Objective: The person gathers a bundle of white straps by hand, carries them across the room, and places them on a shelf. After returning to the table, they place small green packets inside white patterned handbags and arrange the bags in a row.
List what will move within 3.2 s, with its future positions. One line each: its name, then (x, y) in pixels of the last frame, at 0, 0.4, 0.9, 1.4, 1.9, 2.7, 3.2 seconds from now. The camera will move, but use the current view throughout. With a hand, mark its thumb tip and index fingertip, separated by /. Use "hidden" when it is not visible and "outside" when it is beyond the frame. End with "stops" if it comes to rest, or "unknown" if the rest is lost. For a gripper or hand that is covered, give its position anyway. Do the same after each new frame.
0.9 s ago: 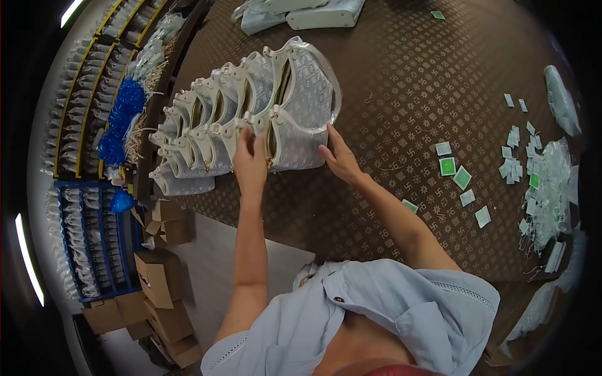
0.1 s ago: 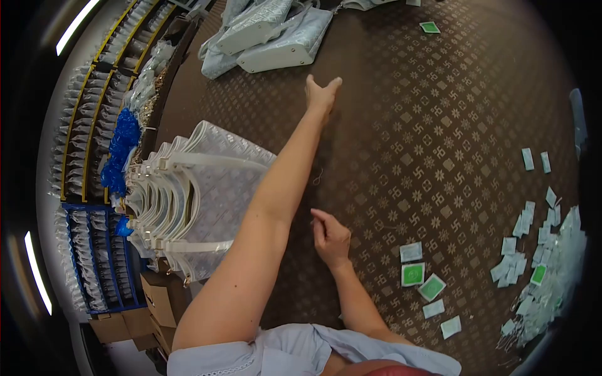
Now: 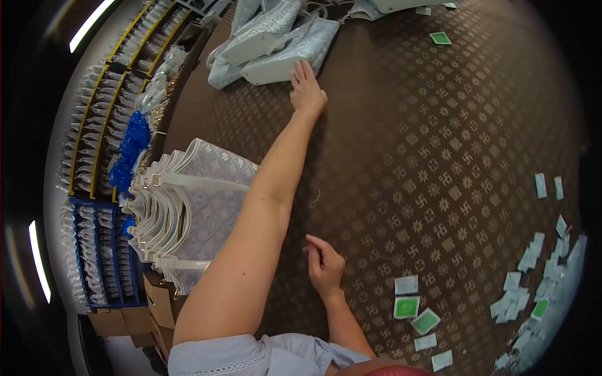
white patterned handbag: (295, 55) (295, 51) (326, 150) (360, 285) (304, 313) (255, 251) (256, 236)
left hand: (321, 86)/(303, 66) (316, 74)/(303, 62) (343, 237)/(337, 223) (265, 365)/(259, 314) outside/(265, 358) (195, 294)/(181, 266) (190, 302)/(167, 270)
right hand: (312, 246)/(309, 239) (335, 237)/(330, 228) (396, 242)/(412, 227) (341, 374)/(392, 367) outside (212, 329)/(246, 327) (250, 320)/(274, 303)

